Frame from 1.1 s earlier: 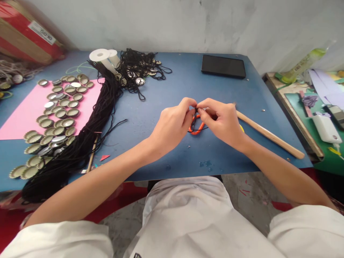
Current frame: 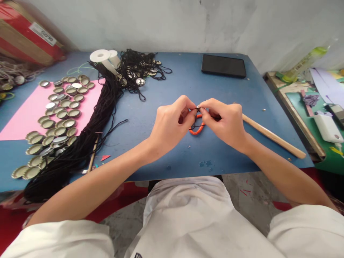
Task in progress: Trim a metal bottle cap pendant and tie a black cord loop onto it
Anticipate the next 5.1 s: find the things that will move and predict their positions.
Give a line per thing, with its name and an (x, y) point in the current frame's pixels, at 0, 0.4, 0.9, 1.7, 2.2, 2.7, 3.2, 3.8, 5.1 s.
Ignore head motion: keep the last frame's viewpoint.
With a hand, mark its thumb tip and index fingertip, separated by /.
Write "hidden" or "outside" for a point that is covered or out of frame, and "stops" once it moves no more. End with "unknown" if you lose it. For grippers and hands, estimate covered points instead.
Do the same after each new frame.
left hand: (189, 113)/(192, 114) (191, 113)/(192, 114) (196, 113)/(193, 121) (198, 110)/(192, 115) (194, 113)/(195, 115) (196, 110)/(199, 114) (206, 112)/(200, 116) (201, 110)/(195, 111) (196, 124)/(196, 124)
right hand: (203, 111)/(199, 114) (202, 112)/(199, 115) (202, 110)/(201, 114) (205, 104)/(205, 110) (204, 106)/(204, 112) (206, 106)/(205, 111) (203, 105)/(206, 111) (204, 108)/(203, 114) (206, 113)/(207, 117)

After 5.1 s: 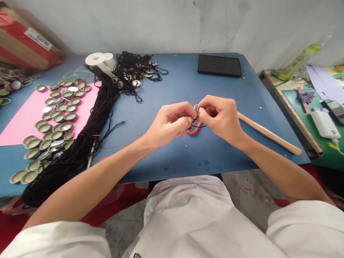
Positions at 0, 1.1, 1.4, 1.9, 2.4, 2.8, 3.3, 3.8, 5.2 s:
metal bottle cap pendant: (196, 108) (197, 109) (194, 110) (207, 100) (203, 102) (199, 109) (193, 111) (195, 110) (181, 99)
black cord loop: (196, 120) (188, 103) (170, 88) (154, 75) (167, 89) (175, 108) (159, 103) (158, 104) (185, 98)
left hand: (191, 124)/(192, 124) (184, 96)/(182, 105) (141, 49)/(128, 65) (79, 28)/(75, 47) (131, 68)/(125, 82) (160, 89)/(166, 86) (187, 116)/(191, 114) (189, 111)/(193, 113) (188, 106)/(179, 97)
right hand: (201, 113)/(202, 117) (200, 94)/(195, 101) (200, 101)/(204, 109) (219, 82)/(224, 94) (203, 101)/(212, 97) (197, 110)/(195, 101) (189, 118)/(191, 115) (193, 111)/(196, 108) (216, 86)/(222, 88)

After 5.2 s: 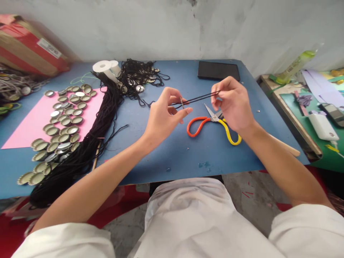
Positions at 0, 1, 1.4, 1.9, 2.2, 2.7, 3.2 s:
metal bottle cap pendant: (182, 103) (185, 109) (190, 114) (194, 110) (193, 113) stops
black cord loop: (187, 102) (194, 117) (193, 122) (201, 122) (199, 124) stops
left hand: (190, 110)/(181, 102) (189, 116)/(185, 106) (187, 118)/(189, 112) (190, 119)/(196, 104) (189, 119)/(191, 114) (186, 118)/(189, 117) (184, 115)/(185, 116)
right hand: (216, 91)/(221, 93) (196, 107)/(196, 104) (189, 117)/(186, 114) (191, 117)/(190, 114) (189, 121)/(189, 117) stops

